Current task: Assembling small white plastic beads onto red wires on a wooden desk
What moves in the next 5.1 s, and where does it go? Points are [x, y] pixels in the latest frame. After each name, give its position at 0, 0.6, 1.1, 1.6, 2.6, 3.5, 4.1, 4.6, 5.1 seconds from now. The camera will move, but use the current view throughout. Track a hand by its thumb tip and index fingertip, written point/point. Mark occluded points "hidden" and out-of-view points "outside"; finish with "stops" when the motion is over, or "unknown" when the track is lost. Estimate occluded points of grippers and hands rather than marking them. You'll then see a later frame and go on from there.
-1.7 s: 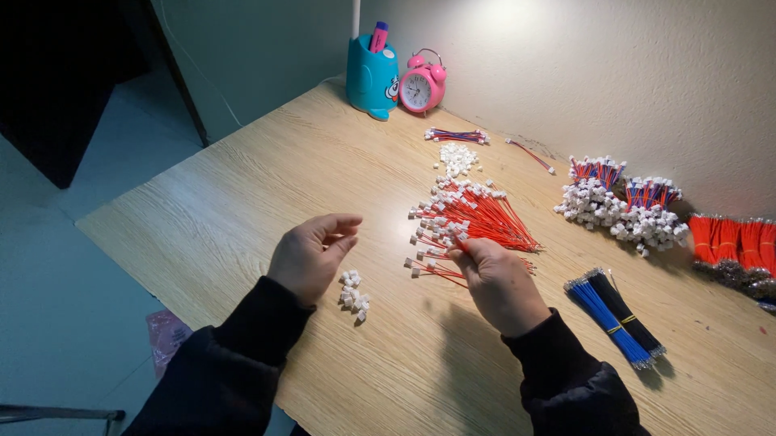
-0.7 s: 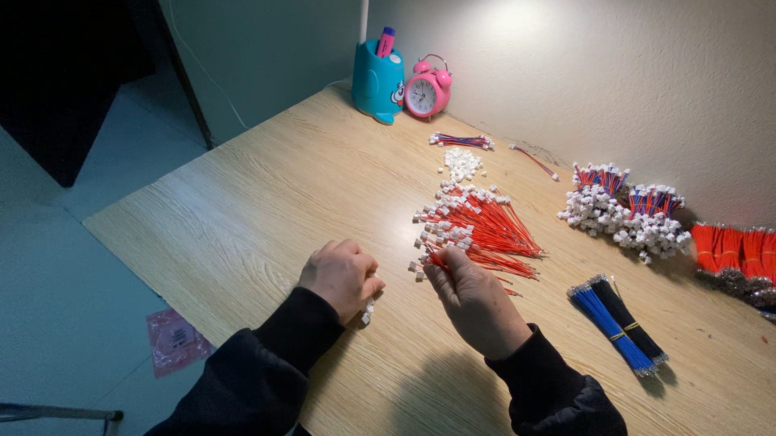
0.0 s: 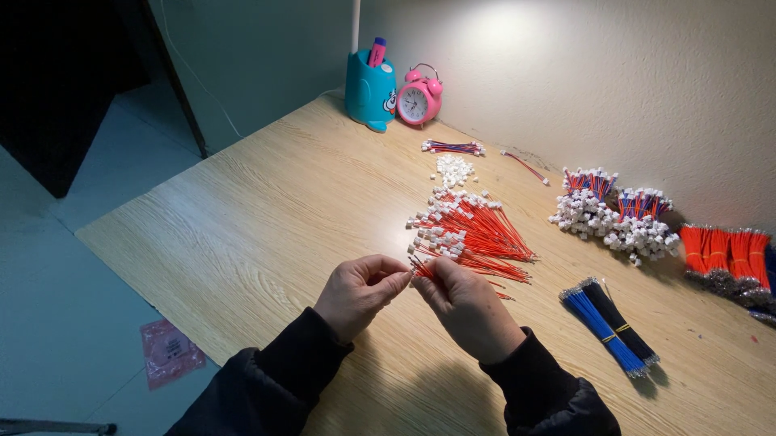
small bunch of red wires: [426, 271] [435, 263] [437, 263] [434, 270] [430, 271] [449, 254] [434, 263] [432, 270] [430, 269]
left hand: [411, 276]/[411, 281] [410, 276]/[411, 275] [396, 260]/[403, 259] [400, 263]/[405, 269] [405, 266]/[407, 267] [414, 259]/[415, 252] [408, 270]/[410, 271] [348, 283]/[349, 271] [367, 280]/[360, 275]
right hand: [416, 282]/[433, 294] [422, 272]/[420, 281] [424, 273]/[424, 275] [424, 278]/[421, 278] [420, 280]/[426, 281] [434, 258]/[433, 264] [426, 270]/[423, 276] [419, 280]/[417, 284] [421, 283]/[419, 285]

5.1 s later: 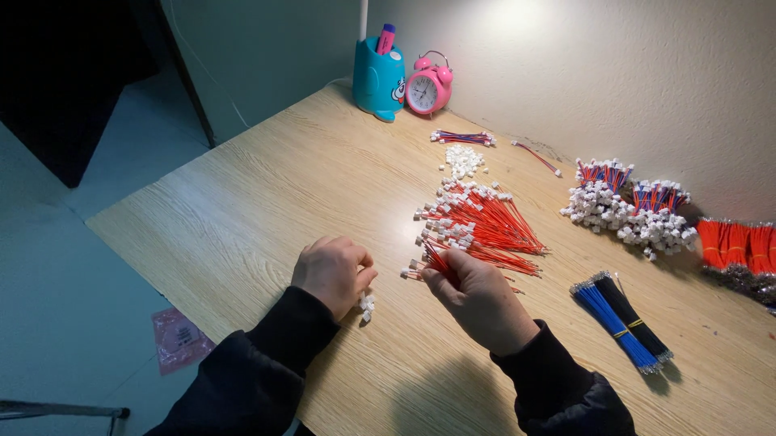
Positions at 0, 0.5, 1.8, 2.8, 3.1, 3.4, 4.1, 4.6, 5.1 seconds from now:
small bunch of red wires: [439, 262] [442, 261] [435, 266] [435, 266] [436, 269] [439, 264] [451, 250] [457, 242] [445, 251]
left hand: [375, 272]/[368, 267] [402, 252]/[409, 257] [406, 253]/[408, 270] [409, 254]/[411, 271] [417, 253]/[417, 268] [415, 247]/[417, 264] [411, 247]/[413, 260] [438, 251]/[430, 242] [420, 255]/[423, 256]
right hand: [429, 275]/[427, 278] [431, 274]/[429, 275] [428, 276]/[431, 266] [426, 278]/[433, 264] [428, 279]/[433, 266] [428, 272]/[429, 268] [438, 261]/[432, 269] [450, 253]/[451, 257] [432, 262]/[430, 267]

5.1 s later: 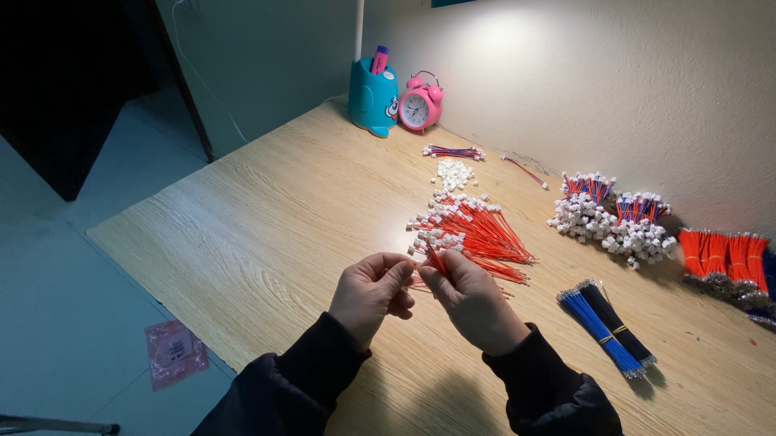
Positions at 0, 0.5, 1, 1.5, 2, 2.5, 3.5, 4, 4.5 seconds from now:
small bunch of red wires: [435, 260] [443, 265] [436, 269] [437, 267] [433, 270] [430, 274] [426, 274] [466, 246] [431, 266]
small white plastic connector: hidden hidden hidden [397, 272] [407, 273] [404, 278] [409, 273] [408, 283] hidden
left hand: [412, 264]/[414, 265] [335, 276]/[341, 265] [357, 285]/[356, 280] [395, 276]/[395, 264] [393, 268]/[402, 272] [391, 267]/[400, 273] [408, 268]/[413, 274] [419, 259]/[420, 261] [423, 266]/[423, 265]
right hand: [424, 271]/[422, 276] [424, 274]/[423, 276] [421, 278]/[418, 281] [416, 277]/[414, 277] [419, 279]/[422, 286] [416, 284]/[419, 289] [416, 282]/[420, 283] [457, 252]/[456, 268] [425, 278]/[427, 287]

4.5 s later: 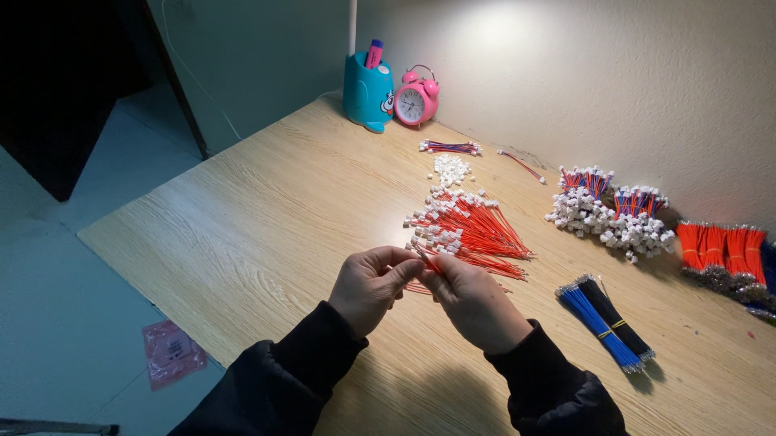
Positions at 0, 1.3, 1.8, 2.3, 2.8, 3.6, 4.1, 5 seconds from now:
small bunch of red wires: [429, 263] [437, 262] [435, 268] [428, 272] [427, 274] [420, 278] [451, 255] [427, 266]
small white plastic connector: hidden hidden [340, 276] [379, 274] [401, 278] [404, 277] hidden hidden
left hand: [421, 264]/[420, 263] [393, 259]/[397, 253] [342, 283]/[347, 265] [377, 276]/[383, 266] [392, 283]/[394, 274] [401, 280]/[402, 274] [349, 287]/[359, 268] [373, 284]/[376, 285]
right hand: [423, 275]/[425, 284] [424, 271]/[423, 281] [413, 277]/[416, 280] [412, 280]/[416, 293] [413, 282]/[418, 294] [408, 281]/[414, 290] [443, 257]/[440, 266] [418, 273]/[419, 281]

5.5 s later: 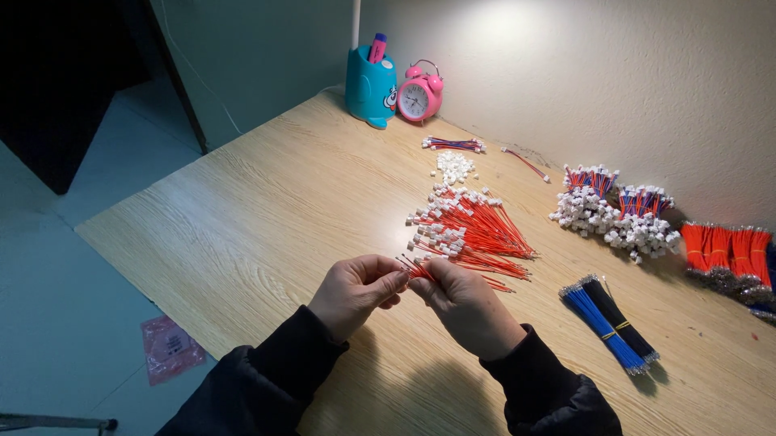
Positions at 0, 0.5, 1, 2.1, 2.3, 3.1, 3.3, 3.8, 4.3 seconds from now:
small bunch of red wires: [420, 272] [432, 268] [431, 271] [428, 272] [427, 272] [448, 251] [444, 257] [424, 271] [427, 268]
left hand: [409, 275]/[408, 274] [398, 272]/[405, 264] [402, 281]/[399, 266] [391, 271]/[389, 263] [393, 273]/[390, 266] [400, 269]/[396, 263] [411, 273]/[409, 258] [411, 273]/[411, 275] [408, 270]/[412, 271]
right hand: [412, 282]/[416, 287] [420, 272]/[415, 273] [415, 278]/[413, 279] [416, 281]/[421, 276] [417, 281]/[420, 275] [441, 260]/[436, 268] [434, 265]/[433, 277] [417, 284]/[416, 294] [417, 279]/[414, 278]

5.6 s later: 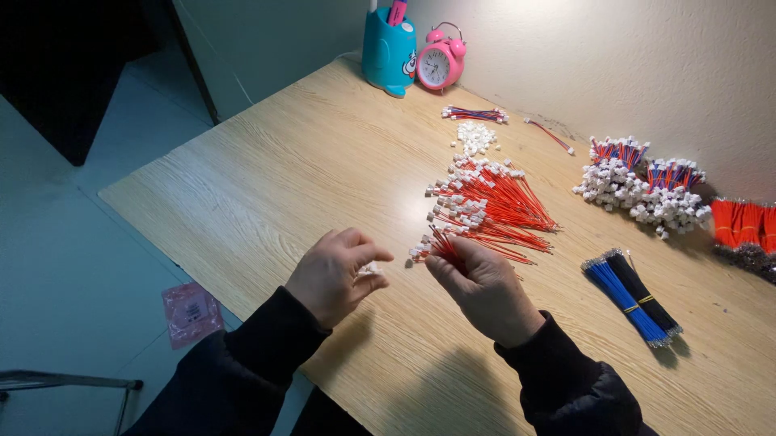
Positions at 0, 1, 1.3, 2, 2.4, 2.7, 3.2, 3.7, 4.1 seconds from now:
small bunch of red wires: [447, 252] [447, 260] [465, 229] [487, 229] [476, 235] [474, 235] [472, 234] [471, 236] [467, 238]
small white plastic connector: hidden [393, 265] [407, 253] [441, 225] [436, 233] [435, 236] [437, 237] [438, 235] [443, 239]
left hand: [388, 280]/[393, 259] [396, 269]/[389, 259] [398, 270]/[394, 270] [434, 225]/[439, 224] [432, 226]/[438, 226] [429, 229]/[435, 229] [431, 231]/[437, 229] [431, 229]/[437, 229] [437, 236]/[440, 232]
right hand: [429, 259]/[426, 261] [435, 271]/[449, 285] [456, 235]/[458, 245] [465, 233]/[468, 246] [459, 241]/[479, 262] [459, 240]/[482, 261] [460, 240]/[471, 259] [461, 241]/[467, 259] [456, 243]/[461, 259]

